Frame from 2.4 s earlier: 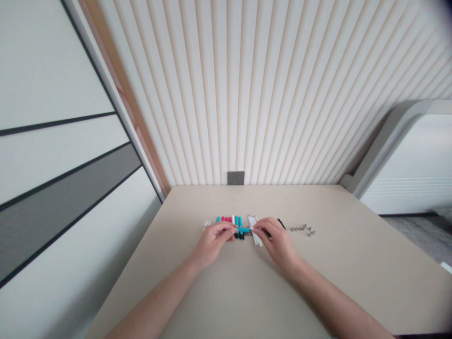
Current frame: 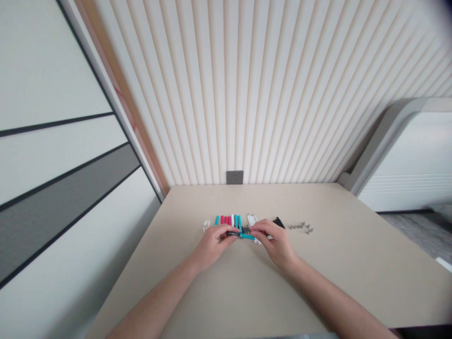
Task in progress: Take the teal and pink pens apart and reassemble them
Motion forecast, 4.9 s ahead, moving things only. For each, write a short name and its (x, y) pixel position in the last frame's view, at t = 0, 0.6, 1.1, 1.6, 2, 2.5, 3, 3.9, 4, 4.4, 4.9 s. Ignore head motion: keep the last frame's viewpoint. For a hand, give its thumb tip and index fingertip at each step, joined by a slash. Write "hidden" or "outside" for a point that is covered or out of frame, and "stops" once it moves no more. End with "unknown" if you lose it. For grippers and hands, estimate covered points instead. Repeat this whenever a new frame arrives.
teal pen barrel: (241, 235) (240, 230) (238, 229) (239, 232) (236, 225) (237, 231) stops
right hand: (254, 232)/(250, 232) (257, 226)/(253, 225) (251, 233)/(248, 229) (254, 233)/(249, 227) (265, 226)/(264, 230) (265, 230)/(267, 234) (265, 230)/(267, 235) (268, 230)/(265, 234) (267, 231)/(265, 235) stops

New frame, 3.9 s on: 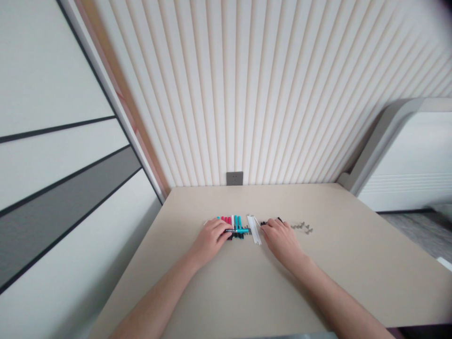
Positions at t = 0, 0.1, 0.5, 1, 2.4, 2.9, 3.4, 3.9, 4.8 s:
teal pen barrel: (237, 231) (236, 231) (237, 231) (236, 230) (233, 225) (232, 223) (235, 231) (231, 223) (232, 226)
left hand: (231, 234)/(234, 232) (231, 234)/(234, 232) (231, 234)/(234, 233) (231, 233)/(234, 231) (229, 228)/(231, 227) (226, 227)/(229, 224) (230, 232)/(233, 230) (225, 225)/(228, 224) (226, 228)/(229, 227)
right hand: (268, 231)/(265, 235) (267, 232)/(265, 236) (263, 231)/(264, 236) (263, 231)/(266, 238) (262, 224)/(256, 221) (261, 225)/(255, 225) (255, 233)/(249, 229) (261, 223)/(257, 218) (257, 227)/(253, 231)

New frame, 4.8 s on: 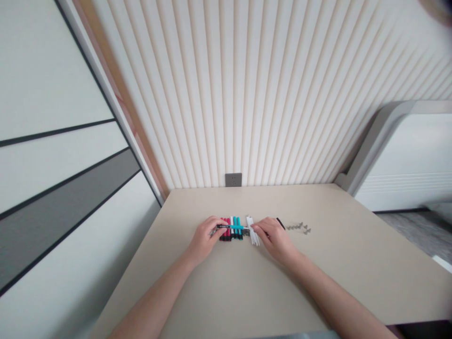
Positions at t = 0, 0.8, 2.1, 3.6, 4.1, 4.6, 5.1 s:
teal pen barrel: (231, 227) (221, 217) (227, 221) (227, 222) (227, 221) (228, 222) (229, 224)
white ink refill: (248, 227) (240, 213) (246, 220) (246, 221) (246, 220) (247, 220) (245, 224)
left hand: (225, 229)/(228, 227) (216, 220)/(219, 217) (221, 224)/(224, 222) stops
right hand: (256, 228)/(252, 232) (255, 232)/(251, 227) (259, 220)/(258, 220) (258, 221)/(258, 220) (258, 221)/(257, 221) (259, 220)/(257, 220) (256, 223)/(253, 227)

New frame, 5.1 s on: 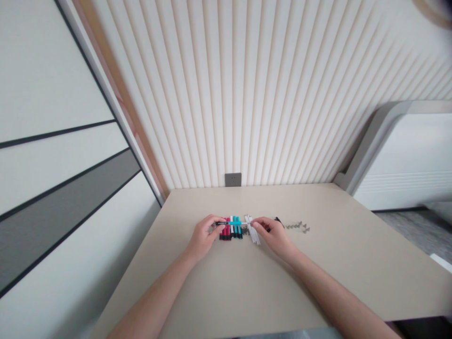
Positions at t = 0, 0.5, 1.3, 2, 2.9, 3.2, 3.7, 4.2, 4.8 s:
black pen grip: hidden hidden (261, 214) (263, 215) (252, 222) (251, 224) (252, 226) (252, 229) (253, 222)
right hand: (255, 222)/(252, 226) (262, 227)/(260, 227) (264, 216)/(260, 208) (266, 214)/(270, 212) (258, 223)/(258, 220) (256, 228)/(255, 224) (258, 222)/(252, 227) (257, 223)/(256, 236) (257, 224)/(254, 222)

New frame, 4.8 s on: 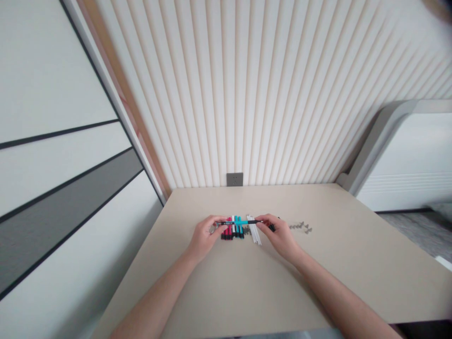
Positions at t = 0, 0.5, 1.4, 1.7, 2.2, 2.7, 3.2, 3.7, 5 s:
right hand: (259, 224)/(255, 222) (260, 222)/(256, 221) (259, 225)/(256, 223) (260, 226)/(257, 225) (260, 224)/(258, 231) (259, 227)/(256, 225) (259, 229)/(258, 232) (258, 227)/(255, 223) (290, 223)/(291, 223)

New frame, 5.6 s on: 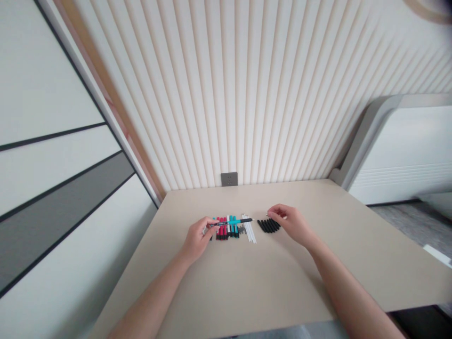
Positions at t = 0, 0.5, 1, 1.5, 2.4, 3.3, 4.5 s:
silver cone pen tip: (268, 214) (255, 219) (254, 222) stops
right hand: (270, 214)/(268, 216) (258, 220)/(257, 220) (255, 222)/(253, 220) (254, 221)/(255, 229) (256, 220)/(256, 228) (256, 221)/(256, 231) (253, 227)/(251, 225)

